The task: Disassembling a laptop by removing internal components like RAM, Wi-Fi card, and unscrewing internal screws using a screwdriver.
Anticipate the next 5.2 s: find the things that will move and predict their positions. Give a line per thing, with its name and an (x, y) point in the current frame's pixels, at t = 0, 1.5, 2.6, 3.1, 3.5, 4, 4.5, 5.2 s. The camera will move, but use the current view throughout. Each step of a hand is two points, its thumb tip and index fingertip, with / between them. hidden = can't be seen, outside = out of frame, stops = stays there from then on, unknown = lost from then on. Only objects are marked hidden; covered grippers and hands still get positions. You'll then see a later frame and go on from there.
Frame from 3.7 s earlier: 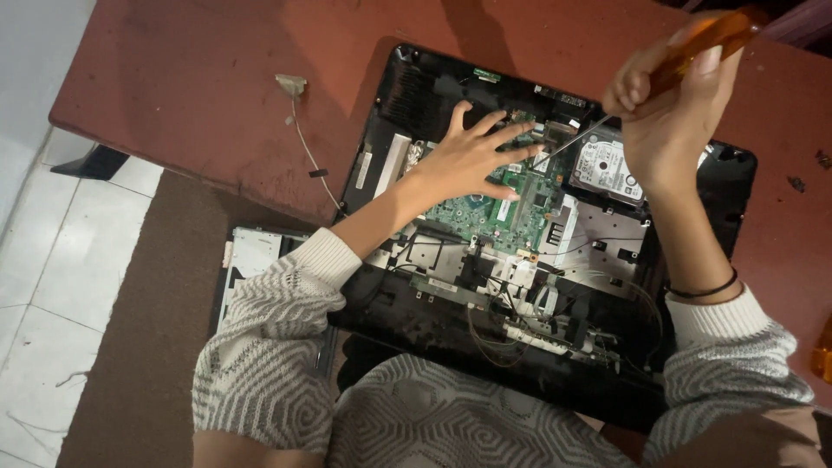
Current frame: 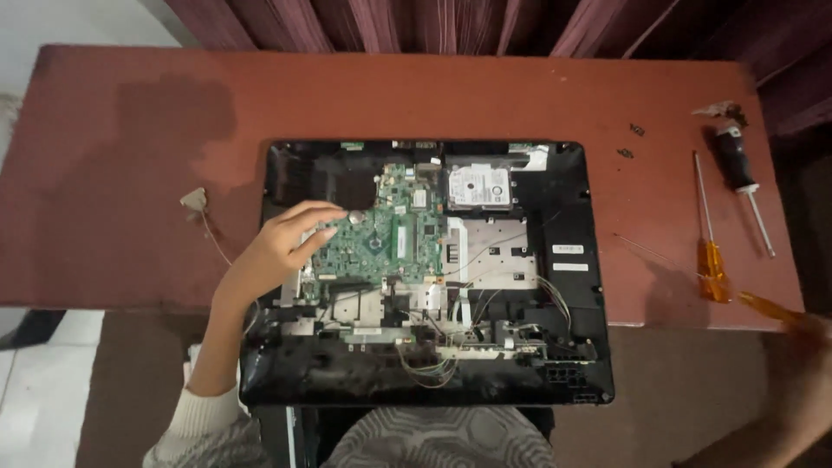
thin black antenna wire: (491, 250) (428, 237) (399, 191) (423, 196) (422, 195) (430, 196) (424, 198) (414, 197)
left hand: (331, 233)/(349, 218) (418, 250)/(420, 236) (375, 204)/(372, 206) (304, 170)/(304, 187) (310, 213)/(311, 223) (305, 233)/(306, 241) (290, 187)/(293, 196) (252, 204)/(259, 210)

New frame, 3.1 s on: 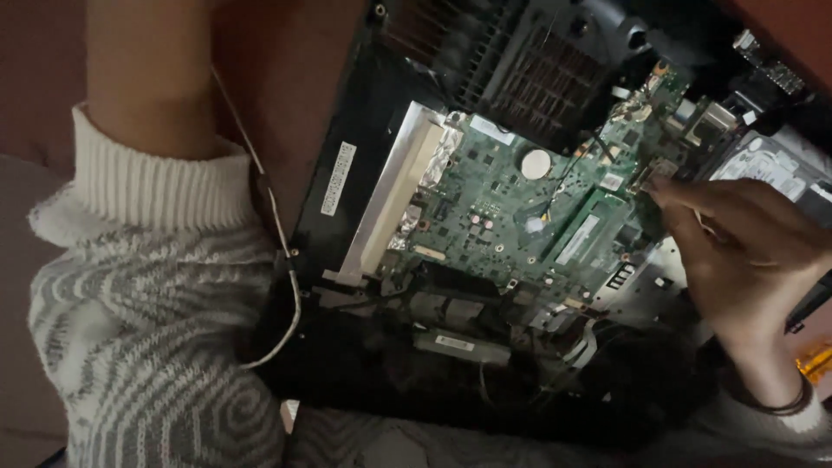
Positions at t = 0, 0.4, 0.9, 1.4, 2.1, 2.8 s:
thin black antenna wire: (632, 186) (632, 183) (633, 179) (630, 189) (649, 227) (715, 288)
left hand: (481, 46)/(452, 85) (367, 25)/(361, 46) (337, 46)/(334, 62) (384, 8)/(381, 36) (364, 221)/(362, 208) (652, 237)/(694, 250)
right hand: (654, 192)/(660, 182) (647, 196)/(657, 188) (647, 194)/(655, 206) (644, 219)/(644, 198) (674, 222)/(664, 213) (714, 286)/(737, 286)

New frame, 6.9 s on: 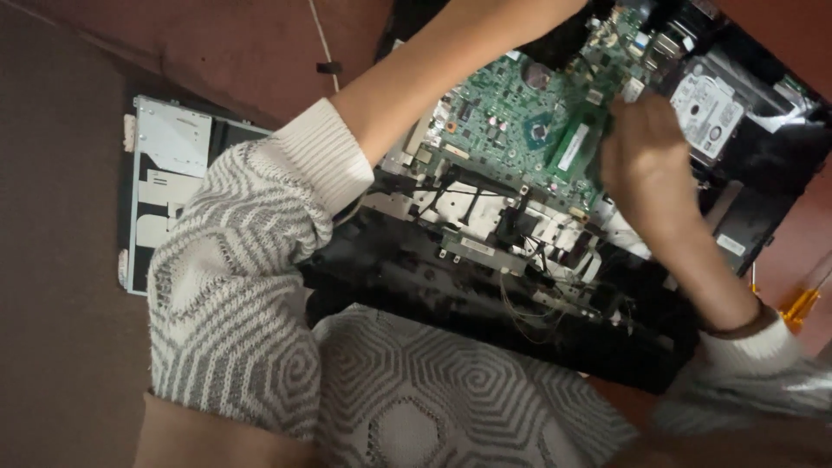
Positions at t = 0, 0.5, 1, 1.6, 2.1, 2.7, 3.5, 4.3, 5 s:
thin black antenna wire: (611, 107) (622, 106) (605, 102) (576, 63) (629, 52) (777, 120) (582, 113) (590, 121) (592, 121)
right hand: (638, 129)/(612, 110) (627, 119)/(624, 84) (621, 108)/(614, 133) (604, 67)/(572, 65) (594, 91)/(597, 83) (729, 130)/(715, 121) (707, 120)/(687, 112) (696, 125)/(681, 117) (693, 128)/(679, 118)

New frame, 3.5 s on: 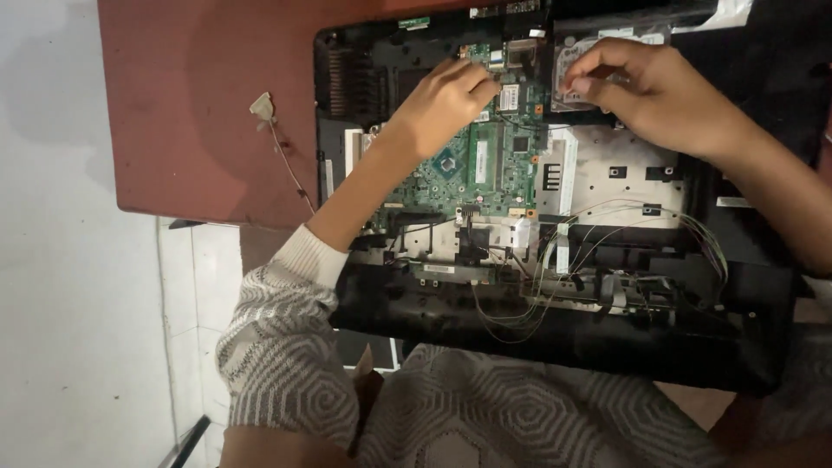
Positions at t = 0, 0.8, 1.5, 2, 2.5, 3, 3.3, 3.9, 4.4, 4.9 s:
left hand: (459, 97)/(487, 92) (461, 98)/(489, 93) (466, 101)/(489, 93) (466, 105)/(491, 93) (460, 107)/(492, 95) (475, 114)/(490, 100) (485, 116)/(491, 104) (482, 106)/(495, 93) (466, 117)/(487, 101) (471, 110)/(491, 92)
right hand: (577, 85)/(564, 85) (573, 92)/(562, 92) (573, 96)/(562, 93) (571, 100)/(563, 95) (573, 100)/(563, 96) (573, 99)/(562, 98) stops

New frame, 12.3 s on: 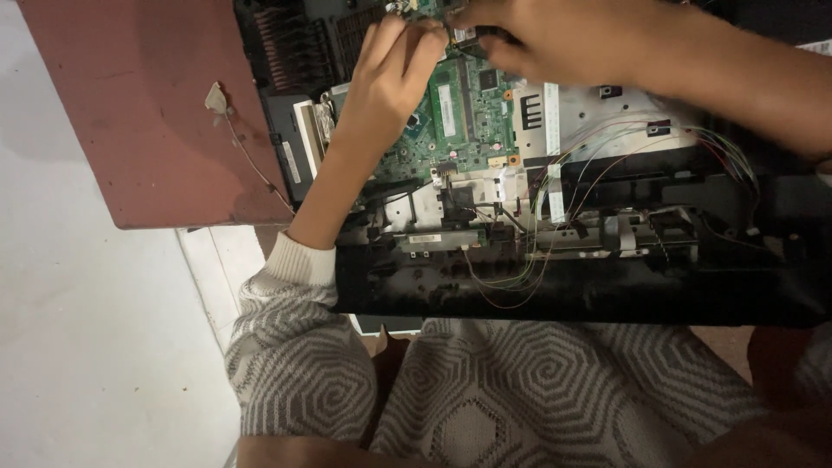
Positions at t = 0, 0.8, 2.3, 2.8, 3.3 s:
thin black antenna wire: (471, 55) (423, 38) hidden hidden hidden
silver metal shield plate: hidden hidden (356, 280) (366, 282) (114, 437)
left hand: (426, 37)/(437, 41) (390, 47)/(391, 17) (387, 294)/(376, 301) (378, 277)/(368, 280) (133, 447)/(90, 419)
right hand: (483, 54)/(448, 29) (473, 22)/(464, 34) unknown

